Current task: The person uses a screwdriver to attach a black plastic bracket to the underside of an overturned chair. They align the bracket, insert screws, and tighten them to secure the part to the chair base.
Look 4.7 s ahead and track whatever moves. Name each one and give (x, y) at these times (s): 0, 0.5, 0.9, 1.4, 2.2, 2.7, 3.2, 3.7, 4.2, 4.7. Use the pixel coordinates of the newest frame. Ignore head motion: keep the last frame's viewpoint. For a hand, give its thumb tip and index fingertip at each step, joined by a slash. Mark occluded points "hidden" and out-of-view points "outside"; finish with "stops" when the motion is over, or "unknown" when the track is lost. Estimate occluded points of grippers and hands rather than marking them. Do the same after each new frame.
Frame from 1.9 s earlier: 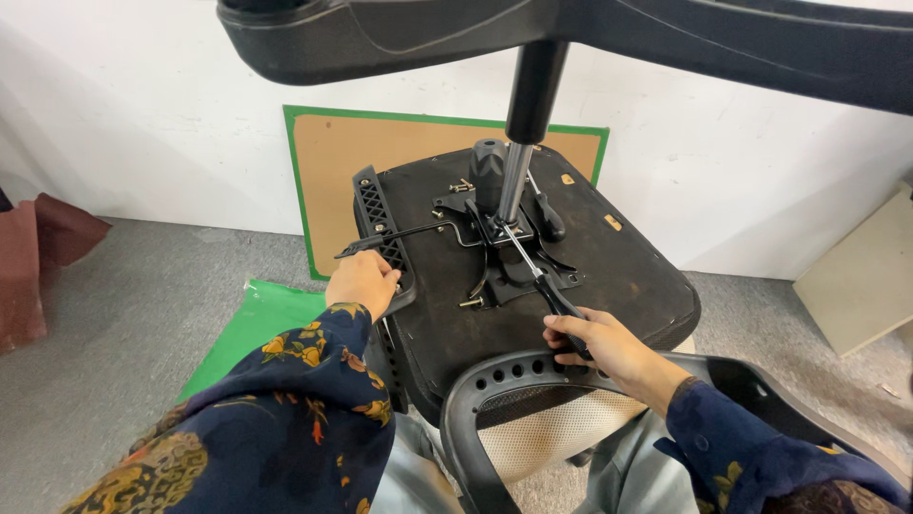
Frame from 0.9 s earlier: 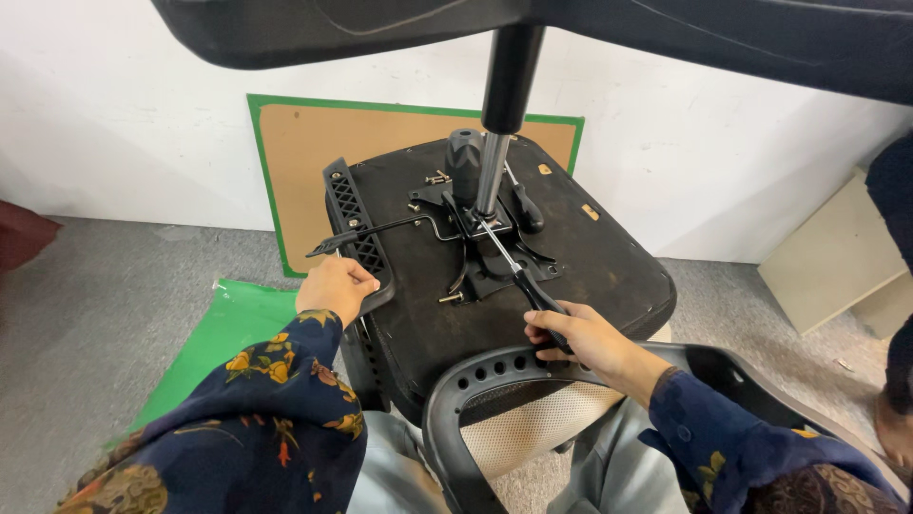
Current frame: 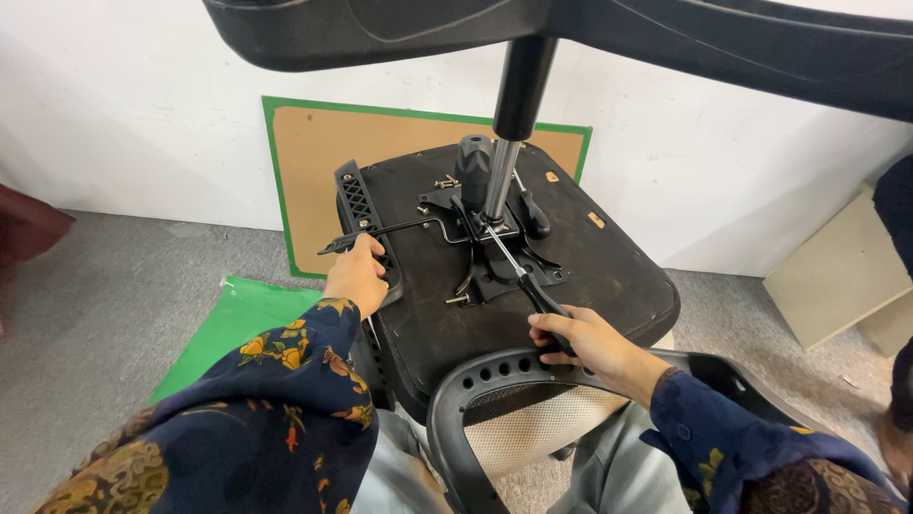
left hand: (380, 283)/(377, 255) (386, 284)/(378, 266) (383, 285)/(379, 265) (387, 282)/(380, 263) (384, 277)/(378, 259) (380, 284)/(384, 254) (388, 280)/(380, 261) (372, 282)/(384, 253) (393, 294)/(391, 281) (378, 278)/(382, 250)

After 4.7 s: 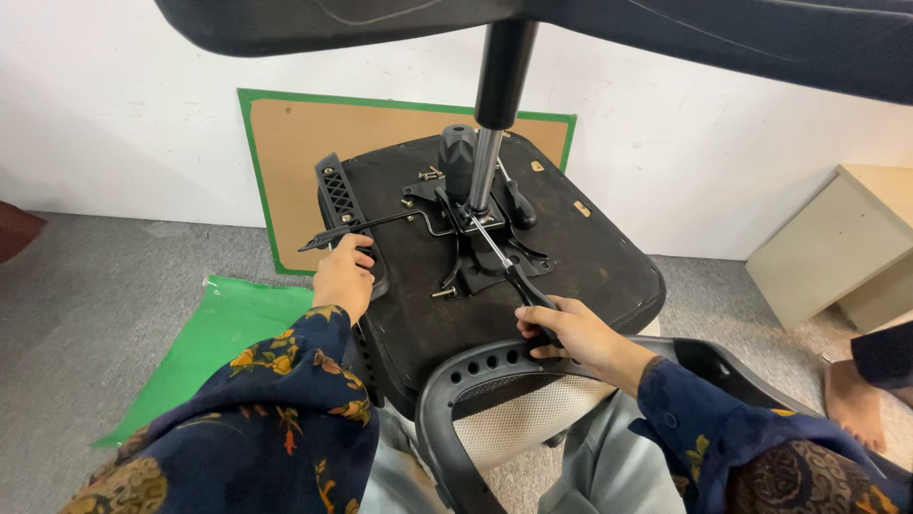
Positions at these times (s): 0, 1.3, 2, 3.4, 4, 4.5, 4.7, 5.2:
long black-handled screwdriver: (515, 274) (569, 272) (550, 358) (558, 294) (593, 315) (821, 332) (865, 404) outside
black plastic armrest bracket: (581, 366) (584, 350) (576, 347) (583, 259) (594, 286) (639, 343) (656, 357) (822, 368)
overturned black office chair: (485, 256) (490, 250) (492, 251) (492, 238) (505, 235) stops
left hand: (365, 274)/(368, 246) (444, 349)/(411, 292) (438, 359)/(419, 307) (423, 289)/(405, 258) (548, 330)/(554, 303) (539, 298)/(562, 300) (541, 310)/(569, 322) (626, 375)/(624, 381)
right hand: (522, 310)/(523, 321) (574, 317)/(586, 310) (584, 373)/(597, 341) (589, 284)/(613, 260) (628, 302)/(643, 285) (764, 343)/(766, 362) (836, 381)/(821, 396) outside

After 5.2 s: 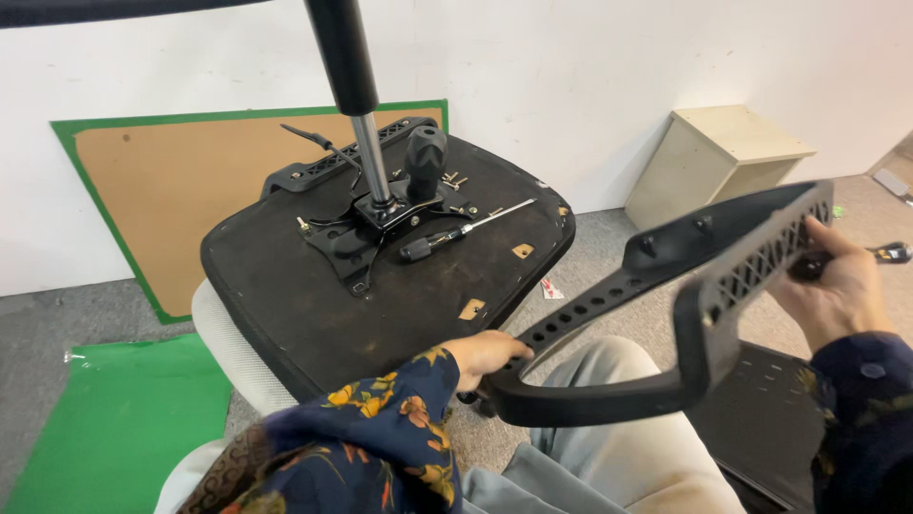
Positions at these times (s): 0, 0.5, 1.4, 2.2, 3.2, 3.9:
long black-handled screwdriver: (867, 257) (700, 204) (631, 213) (598, 213) (569, 197) (584, 264)
black plastic armrest bracket: (685, 300) (569, 291) (526, 287) (516, 292) (512, 281) (509, 294)
left hand: (532, 351)/(533, 355) (505, 348)/(512, 356) (483, 363)/(455, 335) (486, 366)/(440, 322) (494, 369)/(440, 310) (474, 381)/(425, 320)
right hand: (820, 219)/(801, 218) (611, 219)/(617, 219) (575, 234)/(575, 234) (554, 253)/(561, 252) (545, 239)/(556, 239) (542, 284)/(550, 283)

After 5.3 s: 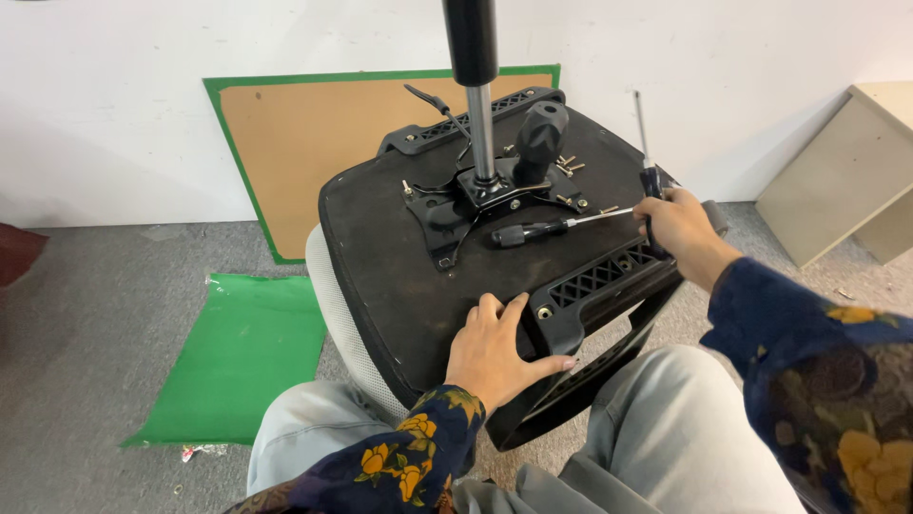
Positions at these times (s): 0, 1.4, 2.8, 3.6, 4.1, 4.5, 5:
long black-handled screwdriver: (649, 174) (559, 245) (489, 210) (514, 219) (491, 231) stops
small metal screw: hidden (490, 277) (461, 260) (469, 263) (455, 274) stops
left hand: (572, 367)/(518, 296) (501, 302)/(432, 248) (489, 300)/(435, 248) (468, 275)/(437, 261) (461, 277)/(429, 252) (460, 286)/(440, 262) (460, 287)/(445, 271)
right hand: (638, 199)/(640, 204) (508, 267)/(533, 262) (471, 254)/(486, 241) (481, 252)/(504, 242) (465, 266)/(484, 256) (463, 259)/(479, 253) (457, 264)/(478, 254)

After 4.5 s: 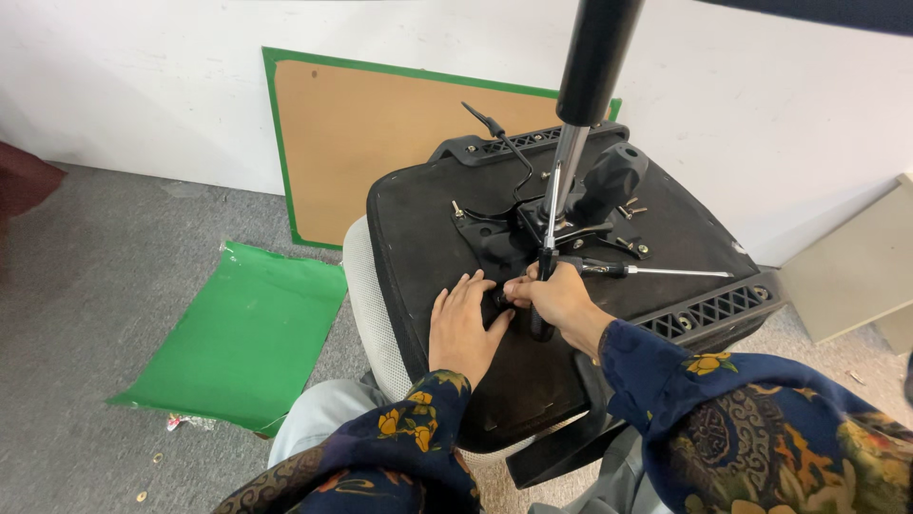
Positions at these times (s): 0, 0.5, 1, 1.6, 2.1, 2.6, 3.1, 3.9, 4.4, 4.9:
long black-handled screwdriver: (548, 257) (543, 259) (546, 262) (592, 253) (561, 258) (559, 253) (541, 244) stops
left hand: (508, 313)/(490, 284) (508, 314)/(495, 294) (507, 309)/(496, 302) (508, 312)/(503, 283) (509, 305)/(504, 302) (510, 305)/(505, 302) (514, 308)/(503, 304) (507, 307)/(510, 292) (508, 301)/(508, 291) (506, 307)/(509, 283)
right hand: (513, 285)/(532, 282) (505, 288)/(530, 283) (507, 292)/(533, 290) (604, 242)/(598, 213) (563, 237)/(572, 218) (552, 221)/(577, 205) (530, 194)/(549, 198) (544, 230)/(528, 211) (525, 220)/(537, 195) (524, 214)/(552, 209)

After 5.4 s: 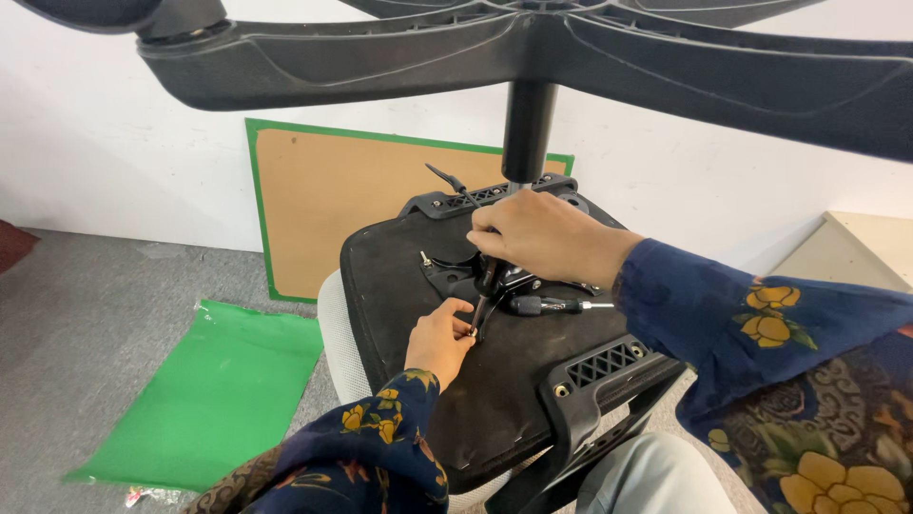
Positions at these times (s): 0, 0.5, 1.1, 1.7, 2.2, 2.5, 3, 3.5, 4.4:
long black-handled screwdriver: (489, 277) (478, 274) (481, 281) (480, 278) (458, 267) (472, 274) (481, 269) (484, 266) (472, 270)
left hand: (472, 337)/(470, 310) (471, 337)/(472, 317) (471, 339)/(472, 314) (489, 330)/(476, 324) (476, 321)/(475, 313) (475, 321)/(484, 311) (483, 308)/(470, 299) (484, 302)/(470, 287) (479, 305)/(477, 293)
right hand: (475, 242)/(488, 246) (456, 248)/(469, 242) (460, 243)/(481, 239) (462, 243)/(482, 244) (457, 246)/(440, 219) (449, 248)/(472, 222) (463, 245)/(493, 229) (472, 228)/(501, 226) (466, 246)/(456, 228)

